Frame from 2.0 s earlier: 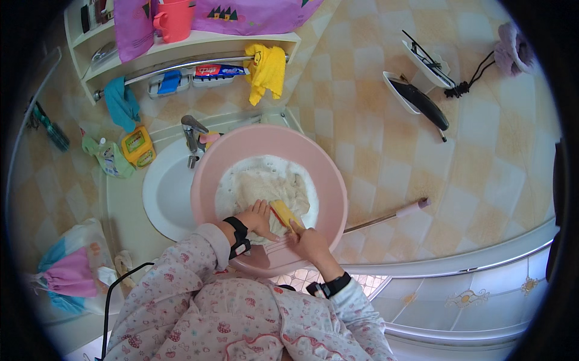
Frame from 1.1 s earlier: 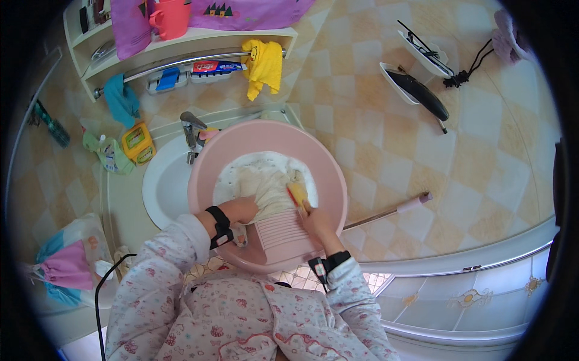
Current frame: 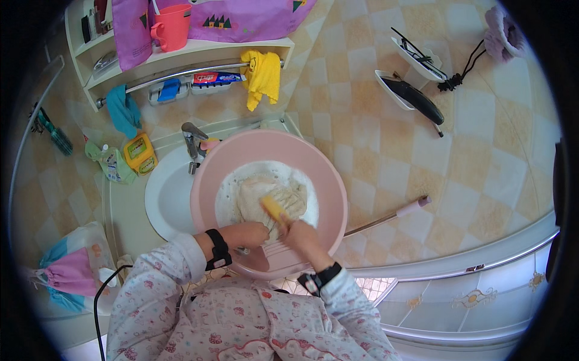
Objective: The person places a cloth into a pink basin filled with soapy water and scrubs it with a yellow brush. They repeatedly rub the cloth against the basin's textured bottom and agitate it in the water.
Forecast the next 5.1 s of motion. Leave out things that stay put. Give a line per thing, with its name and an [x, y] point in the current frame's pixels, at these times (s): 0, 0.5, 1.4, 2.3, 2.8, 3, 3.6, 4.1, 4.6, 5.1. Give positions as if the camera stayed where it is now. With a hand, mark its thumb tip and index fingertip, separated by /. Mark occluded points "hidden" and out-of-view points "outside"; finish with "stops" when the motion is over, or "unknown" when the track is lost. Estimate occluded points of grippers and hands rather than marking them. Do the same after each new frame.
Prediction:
yellow scrub brush: [274, 209] [278, 217] [268, 216] [285, 211] [307, 209] [287, 210] [278, 186] [270, 185] [260, 188] [261, 188]
cream-colored cloth: [264, 198] [265, 198] [267, 198] [257, 221] [263, 207] [259, 199] [257, 203] stops
left hand: [257, 242]/[259, 239] [255, 248]/[255, 244] [252, 245]/[252, 244] [262, 202]/[256, 200] [237, 172]/[235, 170] [265, 212]/[265, 208] [263, 240]/[268, 237] stops
right hand: [285, 225]/[287, 215] [288, 232]/[288, 222] [283, 227]/[280, 219] [293, 230]/[294, 220] [311, 229]/[316, 219] [298, 228]/[299, 218] [286, 199]/[286, 192] [280, 198]/[280, 190] [272, 200]/[271, 192] [275, 199]/[270, 189]

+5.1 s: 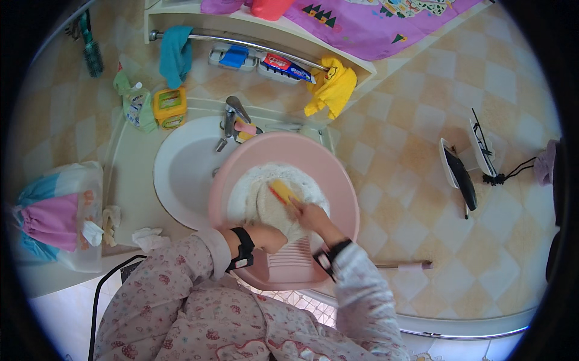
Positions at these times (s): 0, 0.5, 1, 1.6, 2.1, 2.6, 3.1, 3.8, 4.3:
yellow scrub brush: [283, 193] [293, 194] [293, 192] [299, 217] [285, 222] [291, 210] [296, 214] [296, 216] [283, 209]
left hand: [267, 245]/[269, 245] [267, 244]/[270, 244] [267, 244]/[270, 244] [266, 247]/[270, 244] [266, 246]/[269, 244] [261, 246]/[264, 241] [239, 252]/[243, 251] [274, 243]/[276, 234] [275, 250]/[277, 244]
right hand: [293, 210]/[290, 198] [299, 208]/[301, 197] [299, 207]/[299, 195] [305, 231]/[306, 222] [298, 240]/[298, 227] [298, 228]/[297, 220] [303, 229]/[303, 222] [304, 232]/[304, 221] [291, 228]/[289, 216]

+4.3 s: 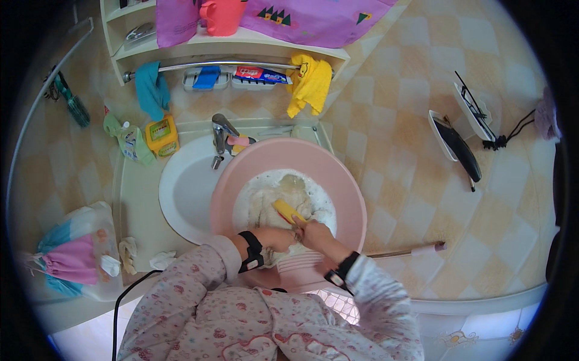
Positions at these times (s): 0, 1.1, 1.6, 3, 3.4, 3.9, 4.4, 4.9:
yellow scrub brush: [288, 212] [296, 217] [284, 210] [298, 212] [309, 222] [307, 191] [297, 200] [290, 209]
cream-colored cloth: [271, 211] [275, 215] [274, 218] [280, 228] [278, 227] [282, 219] [283, 222] [281, 224]
left hand: [287, 253]/[289, 247] [279, 244]/[280, 245] [281, 244]/[282, 243] [269, 239]/[267, 235] [255, 231]/[256, 223] [280, 244]/[285, 212] [277, 242]/[284, 210] [278, 237]/[269, 197]
right hand: [298, 230]/[295, 218] [309, 232]/[306, 219] [298, 227]/[293, 213] [306, 229]/[305, 218] [316, 242]/[316, 230] [308, 205]/[311, 196] [303, 217]/[303, 209] [293, 225]/[294, 214]

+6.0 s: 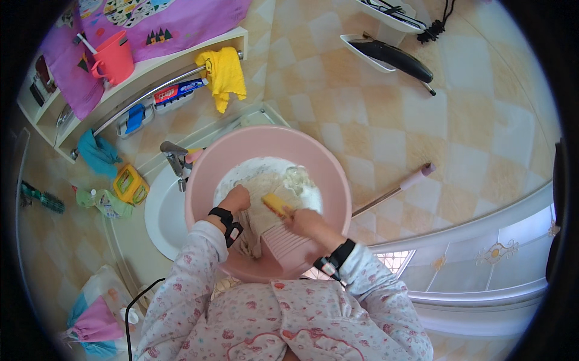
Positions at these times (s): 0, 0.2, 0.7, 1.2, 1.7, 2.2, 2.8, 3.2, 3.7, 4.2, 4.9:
yellow scrub brush: [276, 205] [281, 189] [284, 189] [285, 183] [281, 181] [276, 179] [292, 196] [287, 202] [295, 207] [292, 222] [293, 217]
cream-colored cloth: [261, 206] [257, 204] [253, 197] [255, 196] [251, 197] [252, 195] [260, 204] [259, 196] stops
left hand: [246, 203]/[243, 203] [239, 202]/[237, 203] [261, 223]/[258, 219] [263, 216]/[259, 213] [264, 224]/[264, 214] [262, 217]/[261, 215] [270, 235]/[263, 214] [280, 240]/[265, 205] stops
right hand: [288, 216]/[289, 205] [289, 204]/[289, 190] [289, 198]/[295, 188] [287, 204]/[287, 204] [274, 201]/[275, 201] [270, 199]/[272, 199] [302, 214]/[305, 201] [300, 223]/[298, 207] [308, 230]/[305, 217] [306, 235]/[302, 217] [304, 235]/[300, 219]

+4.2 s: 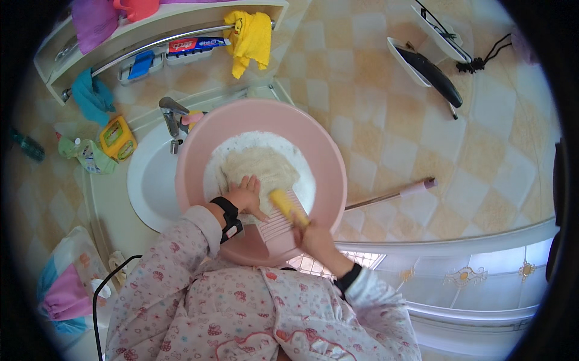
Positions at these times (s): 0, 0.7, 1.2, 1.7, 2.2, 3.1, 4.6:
yellow scrub brush: [286, 206] [288, 200] [299, 186] [290, 188] [292, 190] [280, 208] [272, 206]
right hand: [297, 221]/[297, 203] [295, 221]/[294, 204] [299, 218]/[299, 202] [296, 208]/[297, 193] [299, 213]/[299, 197] [306, 219]/[302, 205] [282, 226]/[278, 212]

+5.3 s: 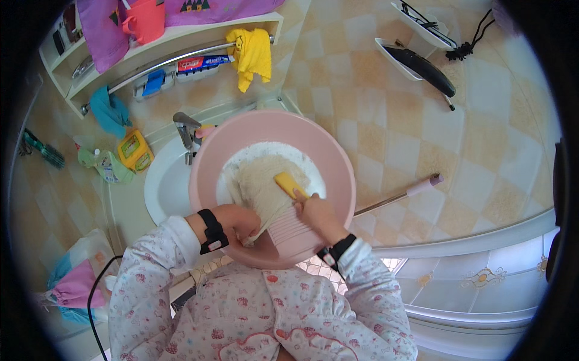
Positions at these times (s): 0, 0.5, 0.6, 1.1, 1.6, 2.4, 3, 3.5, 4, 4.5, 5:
yellow scrub brush: [290, 186] [278, 191] [274, 190] [280, 194] [278, 204] [280, 165] [286, 197] [291, 210] [266, 190] [266, 178] [265, 188]
cream-colored cloth: [265, 190] [270, 182] [270, 182] [274, 180] [276, 184] [272, 200] [276, 184] [281, 186] [278, 199] [283, 202] [279, 198]
left hand: [241, 237]/[244, 233] [269, 208]/[261, 212] [280, 194]/[273, 202] [268, 200]/[278, 185] [263, 202]/[276, 192] [271, 173]/[279, 162] [268, 201]/[284, 190] [276, 212]/[294, 207] [254, 196]/[260, 185] [254, 189]/[262, 174] [257, 200]/[266, 187]
right hand: [296, 209]/[294, 195] [288, 207]/[292, 195] [277, 215]/[279, 202] [272, 222]/[269, 218] [273, 233]/[272, 227] [279, 231]/[278, 225] [277, 231]/[277, 227] [274, 241]/[271, 238] [284, 241]/[281, 234] [284, 239]/[282, 232] [268, 226]/[270, 224]

